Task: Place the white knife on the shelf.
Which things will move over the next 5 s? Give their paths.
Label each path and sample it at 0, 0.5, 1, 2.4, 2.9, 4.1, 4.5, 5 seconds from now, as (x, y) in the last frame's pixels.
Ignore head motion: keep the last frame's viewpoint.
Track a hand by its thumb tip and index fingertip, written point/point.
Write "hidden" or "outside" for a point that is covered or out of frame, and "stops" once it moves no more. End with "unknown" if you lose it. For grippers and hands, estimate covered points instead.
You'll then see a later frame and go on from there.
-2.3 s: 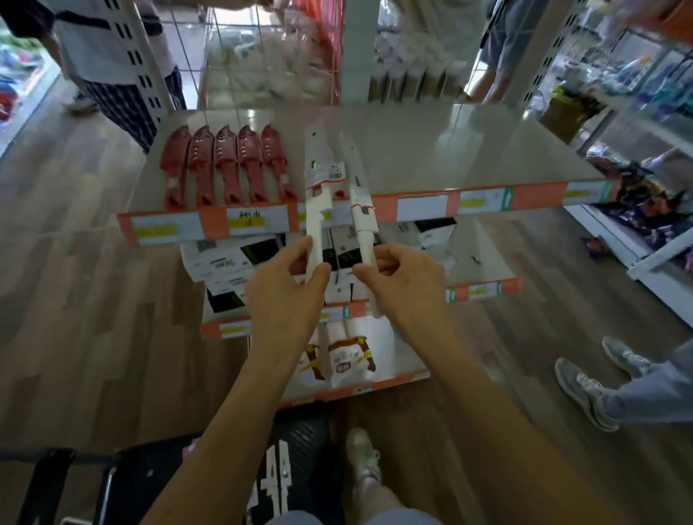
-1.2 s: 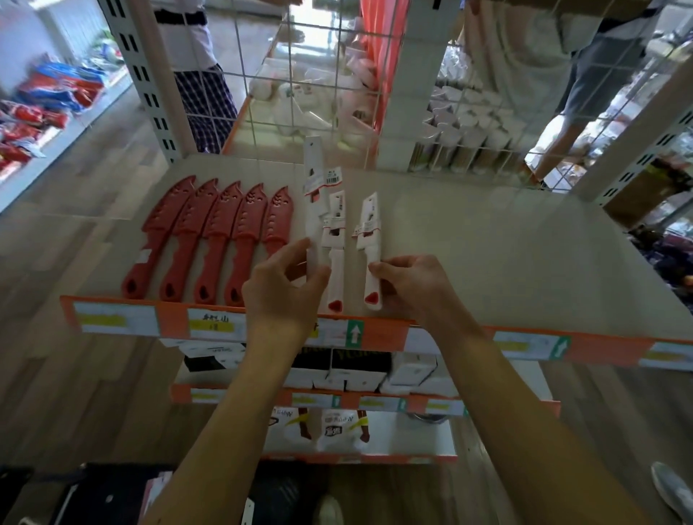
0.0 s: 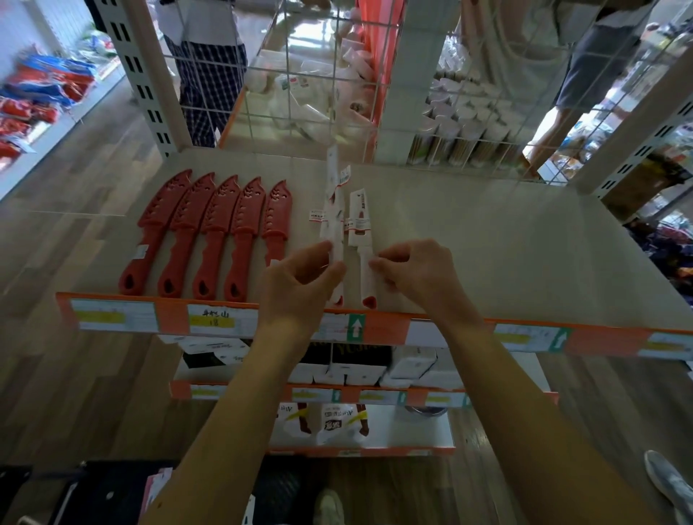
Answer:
white sheathed knife: (334, 214) (386, 222) (396, 239) (387, 244) (386, 238) stops
left hand: (343, 261)/(330, 239) (376, 263)/(397, 247) (360, 261)/(361, 245) (346, 295)/(312, 308) (341, 302)/(320, 257) outside outside outside
right hand: (370, 254)/(370, 259) (389, 212)/(381, 220) (396, 229)/(401, 238) (393, 234)/(394, 243) (387, 254)/(387, 263) outside outside outside

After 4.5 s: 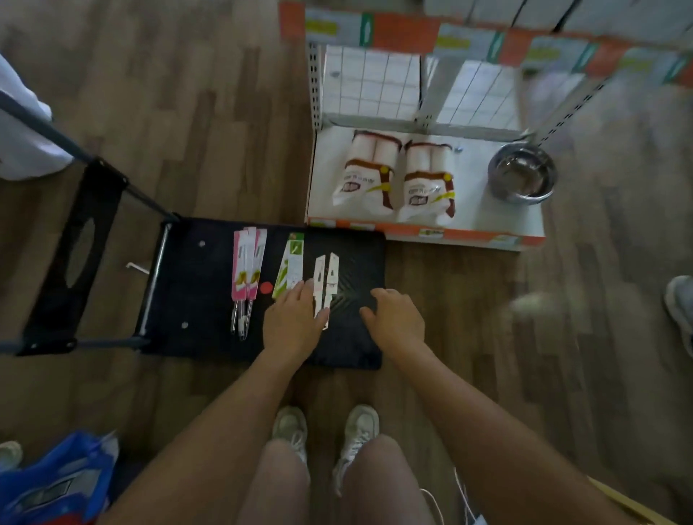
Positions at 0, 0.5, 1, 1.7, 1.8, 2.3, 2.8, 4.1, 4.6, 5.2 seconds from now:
white sheathed knife: (318, 284) (318, 284) (321, 284) (320, 284) (320, 282) (326, 259) (361, 185) outside outside outside
white sheathed knife: (330, 287) (330, 287) (336, 283) (338, 284) (339, 281) (356, 263) (412, 192) outside outside outside
left hand: (327, 303)/(309, 273) (325, 304)/(313, 288) (323, 300)/(311, 295) (322, 301)/(312, 295) (322, 298)/(312, 291) (330, 274)/(320, 266) (370, 201)/(350, 180) unknown
right hand: (364, 302)/(372, 288) (329, 300)/(336, 301) (324, 296)/(335, 296) (334, 297)/(335, 302) (335, 295)/(336, 300) (348, 275)/(350, 281) (405, 195)/(417, 213) unknown

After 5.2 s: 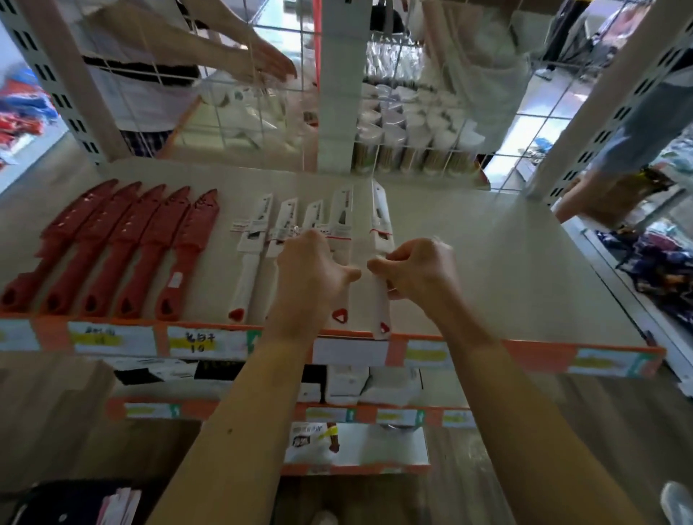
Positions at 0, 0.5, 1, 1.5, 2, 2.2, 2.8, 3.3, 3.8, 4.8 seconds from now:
white sheathed knife: (341, 249) (339, 247) (335, 243) (334, 265) stops
white sheathed knife: (382, 251) (370, 255) (368, 253) (368, 239) (368, 243) (363, 244) (354, 245) (362, 248) (364, 254) (363, 259)
left hand: (363, 262)/(339, 248) (358, 273)/(331, 260) (349, 270)/(326, 249) (346, 192)/(349, 207) (365, 199)/(367, 207) (359, 201)/(353, 206) (351, 209)/(350, 212) (358, 211)/(355, 208) (313, 249)/(310, 223) (269, 270)/(260, 265)
right hand: (367, 263)/(379, 269) (361, 263)/(371, 273) (358, 261)/(369, 270) (364, 243)/(361, 249) (373, 249)/(361, 253) (374, 248)/(376, 260) (348, 262)/(364, 280) (352, 260)/(368, 278) (355, 266)/(370, 275) (356, 272)/(368, 279)

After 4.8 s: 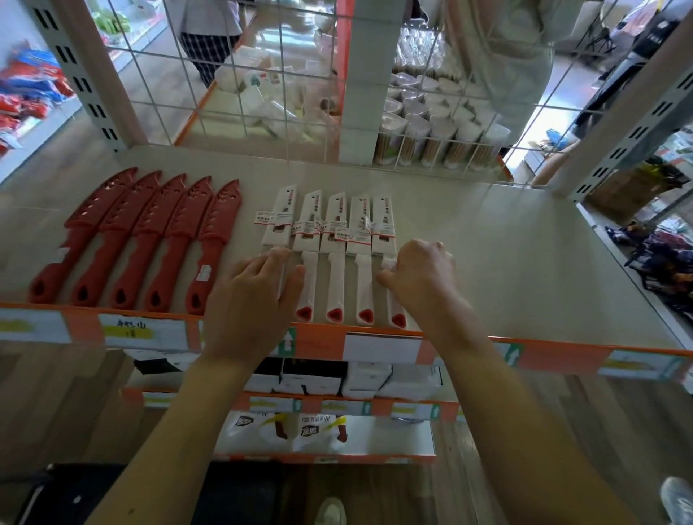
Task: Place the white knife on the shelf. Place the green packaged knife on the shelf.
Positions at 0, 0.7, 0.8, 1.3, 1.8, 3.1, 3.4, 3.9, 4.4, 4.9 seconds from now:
left hand: (301, 264)/(287, 258) (292, 265)/(281, 245) (275, 279)/(266, 244) (150, 490)/(151, 429) outside outside outside outside outside outside
right hand: (382, 267)/(395, 274) (367, 271)/(383, 265) (357, 290)/(379, 272) outside/(251, 466) outside outside outside outside outside outside

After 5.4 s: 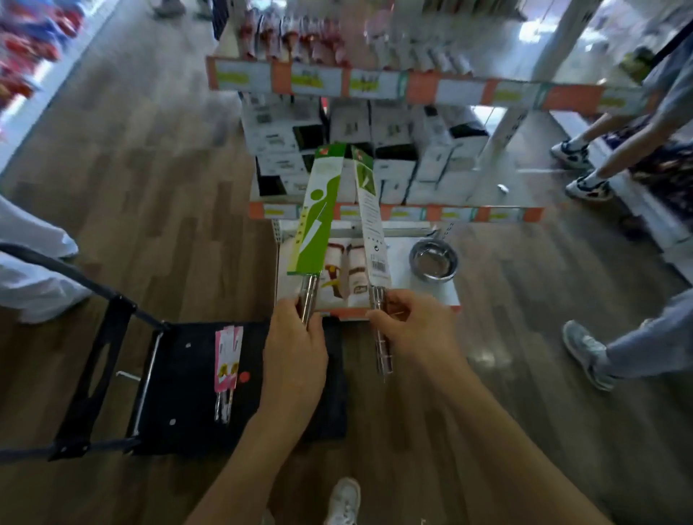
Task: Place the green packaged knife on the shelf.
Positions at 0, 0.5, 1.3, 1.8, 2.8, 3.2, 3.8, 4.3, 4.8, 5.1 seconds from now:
green packaged knife: (314, 238) (389, 161) outside outside outside outside outside outside outside (520, 9)
green packaged knife: (375, 254) (438, 207) (496, 81) (529, 34) (519, 47) (525, 41) (518, 28) (530, 16) (514, 42) (509, 44)
left hand: (316, 303)/(310, 290) (373, 239)/(361, 218) (440, 89)/(427, 85) (496, 50)/(476, 30) (515, 49)/(493, 51) (533, 6)/(526, 30) (524, 15)/(512, 31) outside/(519, 7) (522, 65)/(504, 63) (521, 66)/(502, 61)
right hand: (372, 307)/(370, 302) (429, 253)/(432, 247) (483, 117)/(482, 117) (523, 67)/(528, 63) (522, 60)/(523, 72) (536, 57)/(533, 64) (540, 47)/(541, 51) (537, 43)/(533, 55) (520, 54)/(519, 58) (512, 59)/(515, 61)

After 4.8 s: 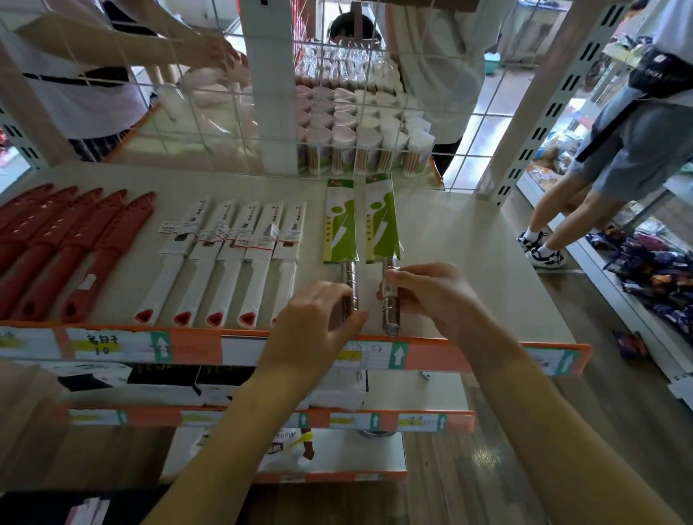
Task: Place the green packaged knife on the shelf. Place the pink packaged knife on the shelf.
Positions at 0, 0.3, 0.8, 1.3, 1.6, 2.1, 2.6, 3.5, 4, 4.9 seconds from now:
green packaged knife: (383, 245) (378, 245) (372, 244) (370, 247) (371, 252) (371, 252) (371, 252) hidden hidden hidden
left hand: (369, 307)/(355, 287) (366, 308)/(353, 284) (365, 308)/(353, 282) (364, 309)/(351, 283) (327, 305)/(318, 270) (124, 494)/(135, 426) outside outside outside outside
right hand: (381, 274)/(379, 281) (373, 277)/(373, 284) (371, 271)/(371, 289) (375, 271)/(384, 288) (368, 277)/(372, 273) (183, 495)/(219, 459) outside outside outside outside

